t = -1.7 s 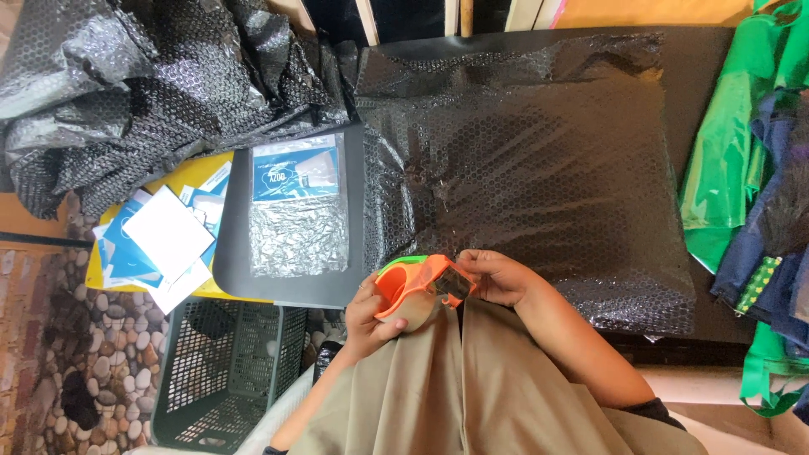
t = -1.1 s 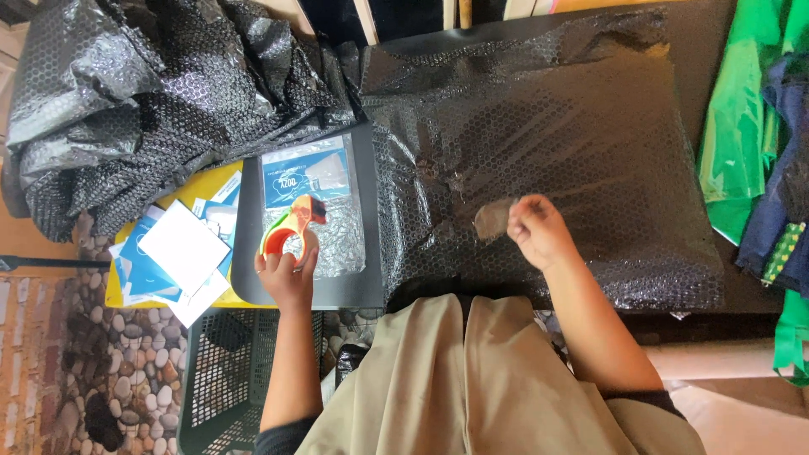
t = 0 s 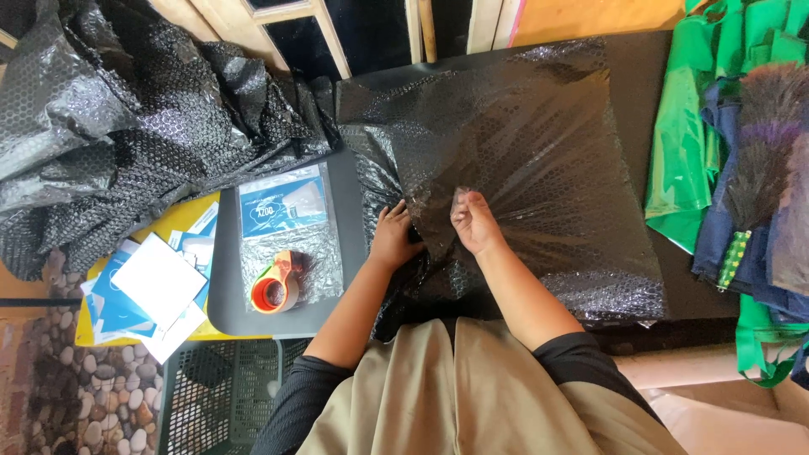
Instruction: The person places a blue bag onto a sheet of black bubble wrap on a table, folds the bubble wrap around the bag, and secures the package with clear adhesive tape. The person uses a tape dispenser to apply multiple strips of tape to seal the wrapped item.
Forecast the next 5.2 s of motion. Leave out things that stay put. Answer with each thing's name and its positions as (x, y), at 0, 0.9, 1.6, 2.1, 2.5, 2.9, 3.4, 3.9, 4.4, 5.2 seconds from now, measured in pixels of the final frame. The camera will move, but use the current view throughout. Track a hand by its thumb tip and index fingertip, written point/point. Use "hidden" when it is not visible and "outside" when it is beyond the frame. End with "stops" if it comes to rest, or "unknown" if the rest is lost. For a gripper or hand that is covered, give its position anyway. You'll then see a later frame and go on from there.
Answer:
black bubble wrap package: (499, 183) (497, 191) (488, 192) (492, 191) (491, 191) (493, 189) (492, 183) (492, 180) (495, 182) (487, 194)
clear tape strip: (460, 202) (415, 174) (407, 196) (404, 200) (400, 204) (395, 203) hidden hidden hidden (387, 147)
left hand: (426, 248)/(420, 219) (412, 210)/(398, 216) (411, 215)/(383, 202) (412, 217)/(390, 199) (409, 215)/(389, 200) (382, 199)/(384, 198) (382, 204)/(382, 199) (385, 207)/(372, 196) (404, 219)/(391, 190) (378, 266)/(344, 240)
right hand: (468, 193)/(470, 197) (435, 174)/(440, 177) (410, 192)/(422, 193) (407, 197)/(430, 187) (410, 228)/(408, 203) (406, 237)/(398, 194) (399, 236)/(394, 194) (399, 237)/(397, 195) (399, 234)/(398, 194) (610, 219)/(637, 198)

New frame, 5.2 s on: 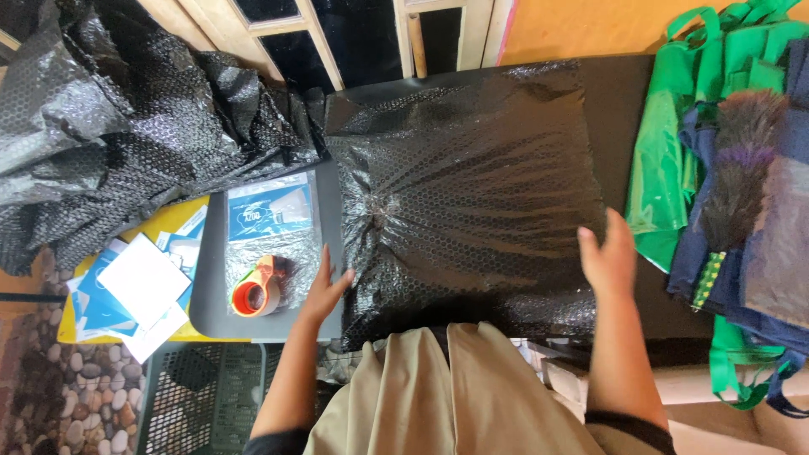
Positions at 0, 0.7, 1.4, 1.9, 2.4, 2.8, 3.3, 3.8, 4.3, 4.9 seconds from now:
orange tape dispenser: (258, 288) (258, 288) (258, 288) (264, 287) (293, 309) (358, 333) (371, 336) (371, 332) (393, 348) (364, 352)
black bubble wrap package: (465, 205) (460, 164) (468, 173) (485, 176) stops
left hand: (357, 272)/(326, 245) (369, 245)/(338, 227) (336, 290)/(336, 283) (286, 302)/(235, 283) (292, 335)/(264, 302) (358, 380)/(324, 317) (377, 378)/(332, 327) (382, 357)/(376, 369) (411, 380)/(385, 396) (360, 381)/(345, 398)
right hand: (582, 232)/(609, 212) (568, 229)/(603, 213) (589, 280)/(612, 265) (559, 298)/(616, 288) (429, 282)/(440, 268) (349, 319)/(362, 292) (367, 320)/(374, 315) (389, 304)/(395, 304) (416, 324)/(426, 321) (380, 291)/(391, 289)

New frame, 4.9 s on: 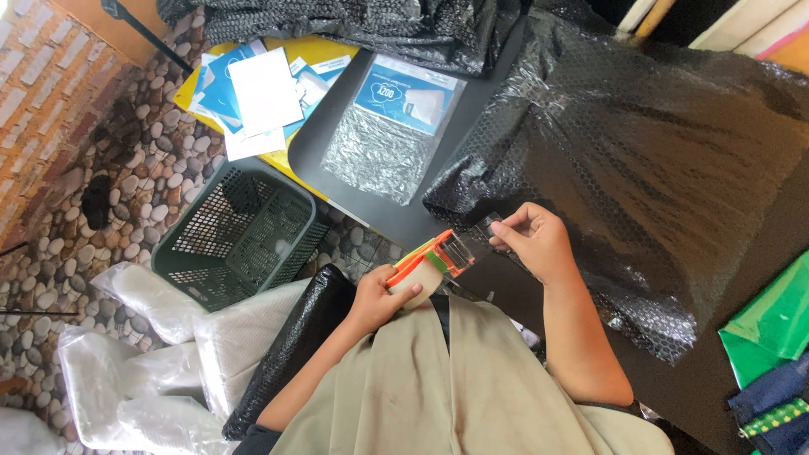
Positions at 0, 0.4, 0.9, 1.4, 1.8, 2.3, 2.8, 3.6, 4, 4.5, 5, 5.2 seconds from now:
orange tape dispenser: (425, 268) (385, 256) (334, 237) (272, 236) (241, 244) (261, 234) (269, 224) (291, 242) (296, 239) (299, 243) (307, 246) (311, 250)
clear tape strip: (478, 236) (436, 227) (380, 221) (349, 221) (306, 193) (295, 186) stops
clear tape strip: hidden hidden hidden hidden hidden hidden hidden hidden hidden (303, 187) (338, 209) (330, 214)
left hand: (419, 289)/(396, 293) (365, 270)/(347, 278) (309, 252)/(299, 257) (245, 251)/(239, 257) (214, 257)/(214, 276) (237, 244)/(232, 261) (254, 232)/(245, 248) (274, 252)/(257, 269) (280, 247)/(261, 261) (269, 251)/(253, 265) (265, 250)/(262, 268) (265, 252)/(266, 272)
right hand: (493, 225)/(501, 229) (435, 208)/(446, 214) (350, 206)/(361, 212) (341, 206)/(344, 201) (297, 175)/(298, 172) (271, 172)/(281, 159) (264, 189)/(268, 182) (284, 215)/(288, 209) (278, 210)/(282, 206) (309, 172)/(313, 170) (330, 190)/(337, 188) (328, 203)/(334, 201)

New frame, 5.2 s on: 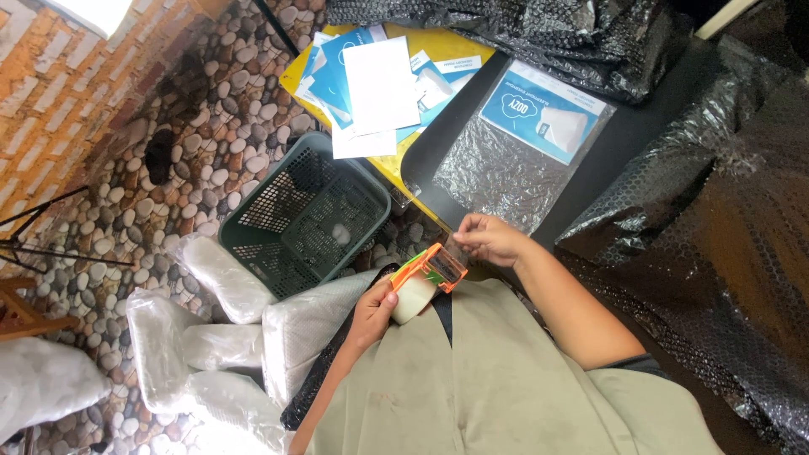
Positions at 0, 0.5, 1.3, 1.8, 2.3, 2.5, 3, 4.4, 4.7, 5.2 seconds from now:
orange tape dispenser: (423, 281) (408, 290) (366, 286) (374, 273) (401, 262) (405, 268) (422, 264) (447, 270) (440, 276) (447, 273)
clear tape strip: (454, 249) (437, 263) (424, 210) (420, 219) (429, 204) stops
left hand: (394, 290)/(388, 309) (385, 307)/(384, 324) (347, 307)/(349, 325) (353, 295)/(361, 312) (389, 285)/(398, 296) (402, 288)/(408, 299) (414, 291)/(417, 299) (447, 279)/(431, 301) (442, 284)/(428, 307) (456, 292)/(440, 305)
right hand: (456, 238)/(461, 236) (431, 263)/(436, 261) (425, 204)/(427, 198) (422, 207)/(447, 187) (415, 238)/(412, 220) (425, 242)/(425, 232) (458, 232)/(462, 224) (470, 253)/(477, 253) (469, 263)/(472, 262) (480, 272)/(486, 267)

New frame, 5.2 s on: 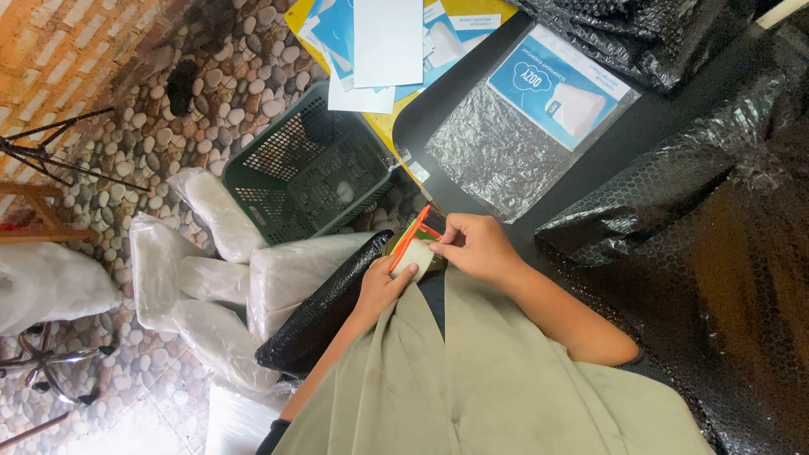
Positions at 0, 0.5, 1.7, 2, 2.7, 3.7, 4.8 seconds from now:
orange tape dispenser: (413, 245) (422, 245) (427, 252) (400, 254) (379, 249) (395, 237) (401, 245)
clear tape strip: hidden (474, 212) (457, 231) (453, 233) (426, 208) hidden (427, 204)
left hand: (417, 266)/(401, 276) (412, 271)/(399, 277) (412, 273)/(403, 286) (391, 288)/(389, 288) (361, 276)/(377, 275) (388, 259)/(384, 265) (400, 262)/(383, 276)
right hand: (438, 249)/(446, 245) (480, 198)/(495, 198) (452, 223)/(462, 224) (454, 221)/(465, 221) (432, 200)/(441, 197) (418, 218)/(421, 212) (432, 230)/(437, 229)

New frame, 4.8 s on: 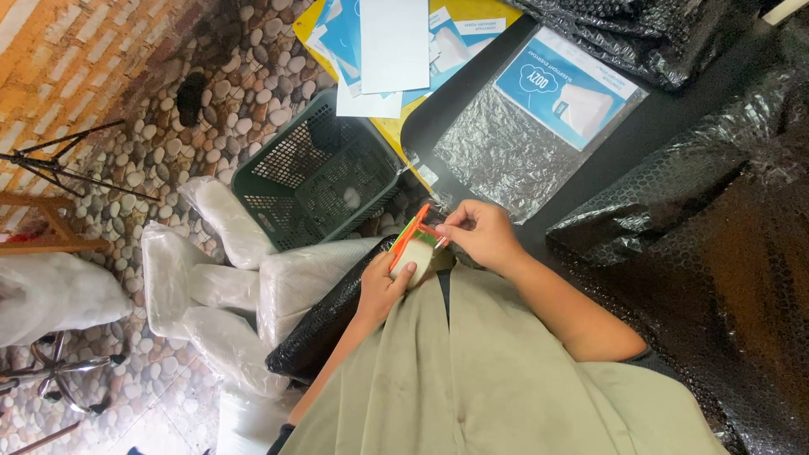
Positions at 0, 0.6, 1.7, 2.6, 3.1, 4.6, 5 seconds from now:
orange tape dispenser: (413, 246) (425, 250) (423, 267) (388, 250) (407, 247) (429, 260) (424, 265)
clear tape strip: hidden (480, 214) (453, 237) (447, 230) hidden hidden hidden
clear tape strip: hidden hidden hidden hidden hidden (475, 224) (460, 241)
left hand: (413, 263)/(395, 277) (398, 267)/(394, 284) (406, 284)/(390, 300) (368, 278)/(367, 296) (388, 271)/(389, 284) (422, 276)/(394, 290) (415, 279)/(388, 297)
right hand: (445, 230)/(450, 229) (497, 199)/(508, 197) (452, 225)/(460, 228) (458, 225)/(468, 224) (434, 221)/(442, 191) (483, 208)/(493, 212) (459, 230)/(469, 235)

